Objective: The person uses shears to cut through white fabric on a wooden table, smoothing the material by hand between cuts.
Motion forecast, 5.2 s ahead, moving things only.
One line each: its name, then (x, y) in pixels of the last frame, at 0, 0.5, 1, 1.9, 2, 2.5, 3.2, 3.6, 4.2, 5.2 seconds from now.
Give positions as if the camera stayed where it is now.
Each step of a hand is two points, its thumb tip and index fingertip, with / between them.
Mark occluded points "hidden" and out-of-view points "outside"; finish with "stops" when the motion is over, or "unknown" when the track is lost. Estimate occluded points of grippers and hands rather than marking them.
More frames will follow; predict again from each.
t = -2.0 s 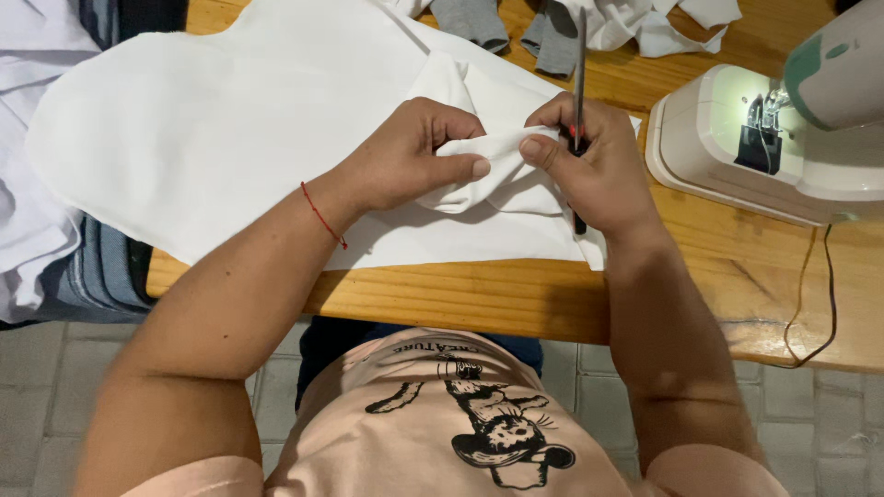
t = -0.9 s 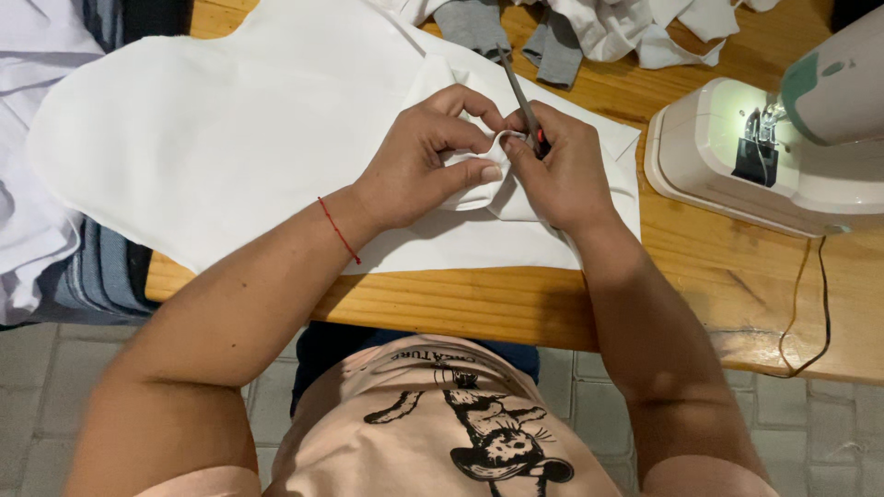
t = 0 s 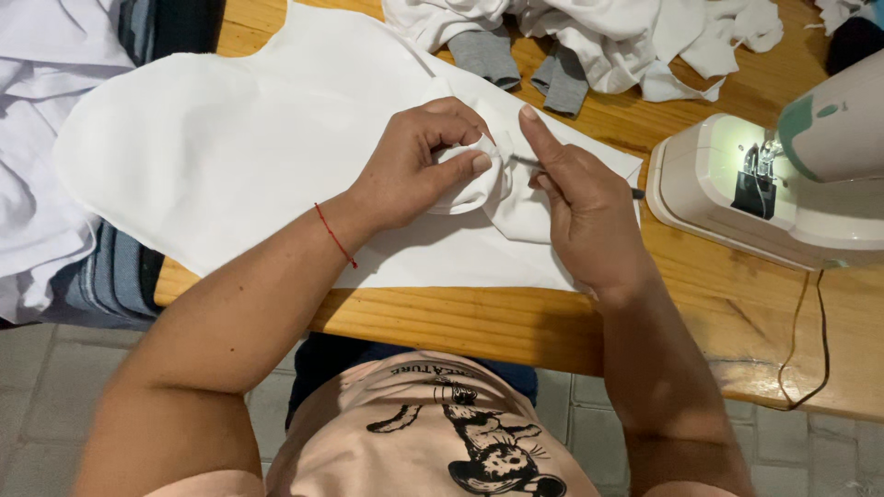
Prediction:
red and black scissors: (573, 175) (585, 198) (578, 199) (526, 185) (531, 193) (534, 151) (502, 163) (506, 165) (574, 201) (603, 186)
small white fabric piece: (493, 182) (495, 191) (497, 195) (477, 162) (482, 166) (493, 165) (491, 184) (486, 177) (484, 177) (494, 182)
left hand: (489, 158)/(479, 162) (487, 175)/(490, 175) (491, 182)/(489, 177) (468, 120)/(459, 124) (470, 125)/(463, 128) (512, 180)/(503, 169) (495, 171)/(482, 179) (490, 182)/(465, 188) (489, 150)/(481, 161) (488, 153)/(498, 157)
right hand: (553, 178)/(528, 121) (527, 175)/(519, 174) (518, 173)/(513, 175) (547, 214)/(524, 180) (535, 213)/(515, 195) (516, 187)/(524, 134) (529, 200)/(513, 168) (509, 168)/(471, 125) (564, 189)/(552, 179) (537, 175)/(519, 163)

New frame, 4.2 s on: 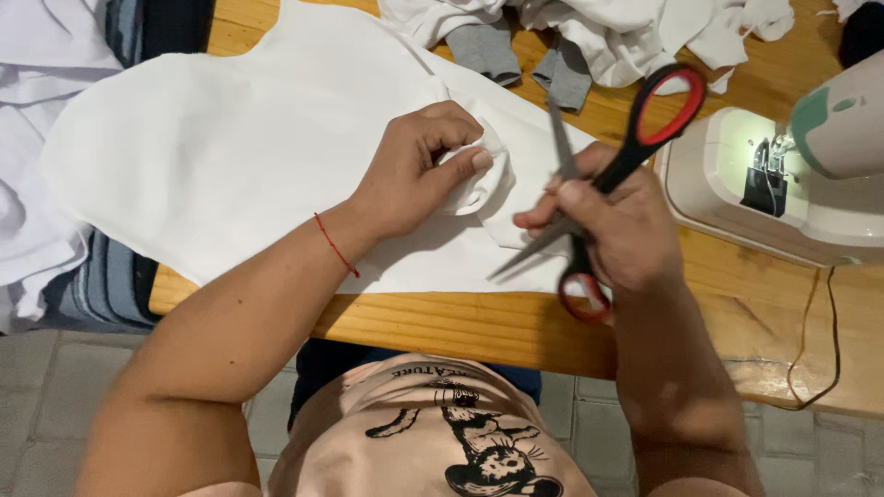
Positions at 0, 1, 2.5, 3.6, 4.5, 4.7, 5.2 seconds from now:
red and black scissors: (580, 204) (611, 190) (607, 180) (626, 180) (614, 183) (615, 183) (621, 185)
small white fabric piece: (486, 179) (496, 184) (493, 184) (504, 191) (492, 189) stops
left hand: (491, 152)/(483, 163) (490, 155)/(500, 158) (492, 160)/(502, 164) (501, 173)/(506, 173) (490, 160)/(498, 173) (491, 163)/(499, 177) (500, 173)/(501, 172)
right hand: (569, 192)/(557, 181) (541, 178)/(522, 166) (535, 178)/(519, 162) (553, 169)/(537, 164) (535, 179)/(522, 174) (535, 179)/(521, 171) (552, 188)/(540, 166)

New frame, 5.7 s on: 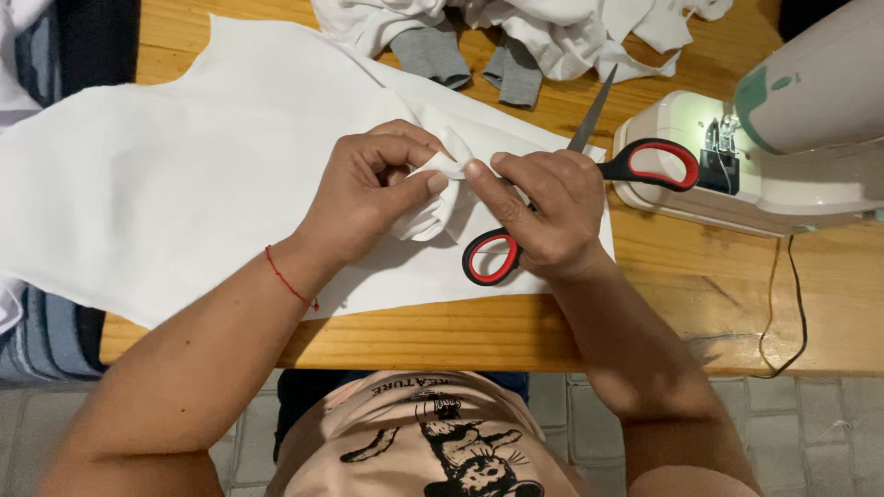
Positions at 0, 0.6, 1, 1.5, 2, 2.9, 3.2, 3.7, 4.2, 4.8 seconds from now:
red and black scissors: (562, 173) (565, 175) (567, 177) (570, 176) (570, 176) (571, 179) (570, 178) (570, 178) (570, 178) (584, 179)
small white fabric piece: (445, 196) (444, 202) (444, 199) (446, 202) (445, 202) (448, 204) (448, 204) (448, 203) (449, 203) (465, 201)
left hand: (446, 179)/(449, 174) (446, 179)/(451, 173) (444, 180)/(452, 173) (445, 181)/(453, 176) (446, 179)/(451, 177) (450, 184)/(455, 179) (449, 184)/(454, 180) (449, 183)/(453, 179) (452, 183)/(455, 183) (465, 193)/(468, 181)
right hand: (498, 188)/(466, 167) (498, 182)/(471, 169) (495, 181)/(475, 173) (499, 181)/(480, 170) (497, 181)/(478, 170) (496, 192)/(479, 172) (495, 195)/(479, 172) (492, 198)/(478, 171) (492, 209)/(477, 170) (508, 177)/(498, 151)

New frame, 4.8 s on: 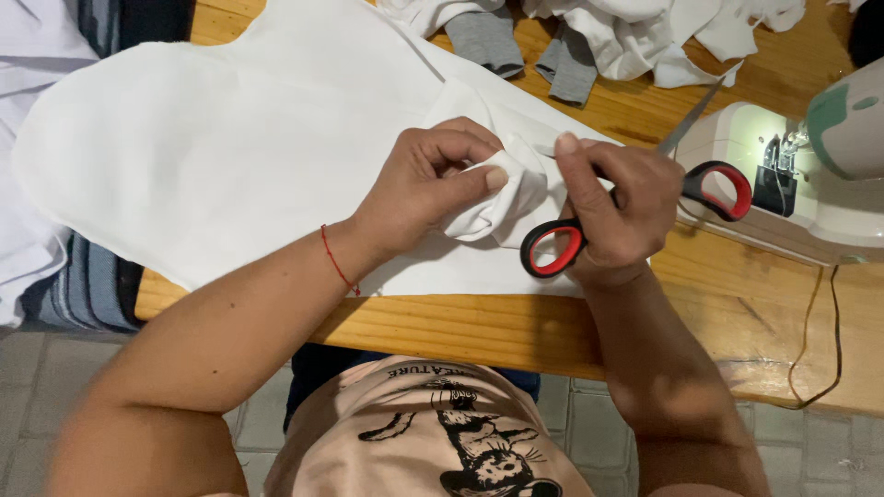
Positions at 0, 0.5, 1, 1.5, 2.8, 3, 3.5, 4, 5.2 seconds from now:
red and black scissors: (641, 179) (666, 209) (561, 141) (552, 155) (570, 216) (574, 208) (569, 194) (604, 205) (589, 208)
small white fabric piece: (508, 191) (507, 188) (505, 218) (490, 220) (502, 198) (505, 187) (508, 175) (492, 168) (490, 173)
left hand: (509, 183)/(513, 170) (499, 174)/(511, 113) (518, 189)/(485, 215) (505, 192)/(474, 204) (509, 206)/(492, 204) (477, 156)/(475, 144) (504, 174)/(487, 178) (484, 146)/(461, 189) (483, 152)/(486, 175)
right hand: (561, 170)/(552, 142) (652, 187)/(657, 186) (608, 133)/(630, 89) (529, 144)/(510, 96) (502, 202)/(510, 175) (514, 189)/(534, 178) (517, 201)/(538, 136) (560, 174)/(540, 137) (542, 188)/(513, 152)

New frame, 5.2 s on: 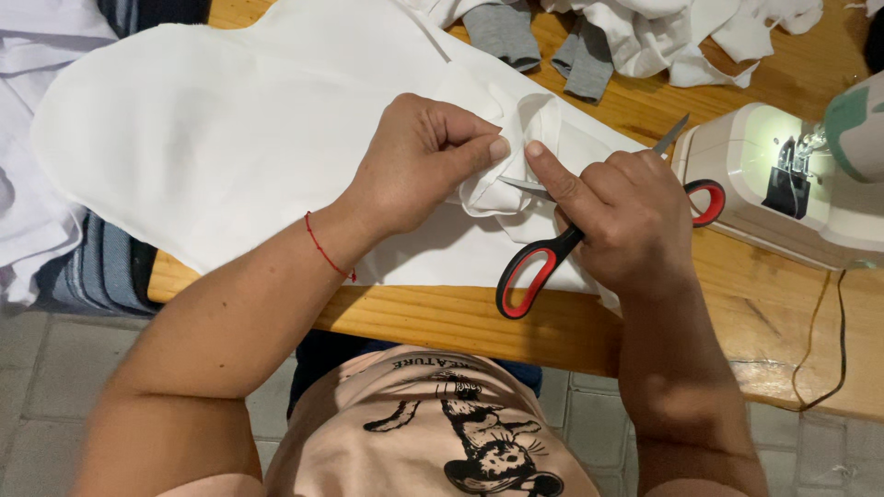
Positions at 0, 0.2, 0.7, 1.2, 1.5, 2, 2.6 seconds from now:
left hand: (505, 144)/(507, 168) (506, 146)/(512, 162) (510, 171)/(439, 165) (513, 175)/(458, 182) (507, 180)/(478, 187) (520, 176)/(471, 177) (510, 164)/(448, 173)
right hand: (560, 184)/(534, 146) (569, 182)/(539, 143) (569, 172)/(547, 133) (561, 168)/(538, 133) (569, 168)/(534, 134) (575, 165)/(550, 127) (578, 163)/(542, 128)

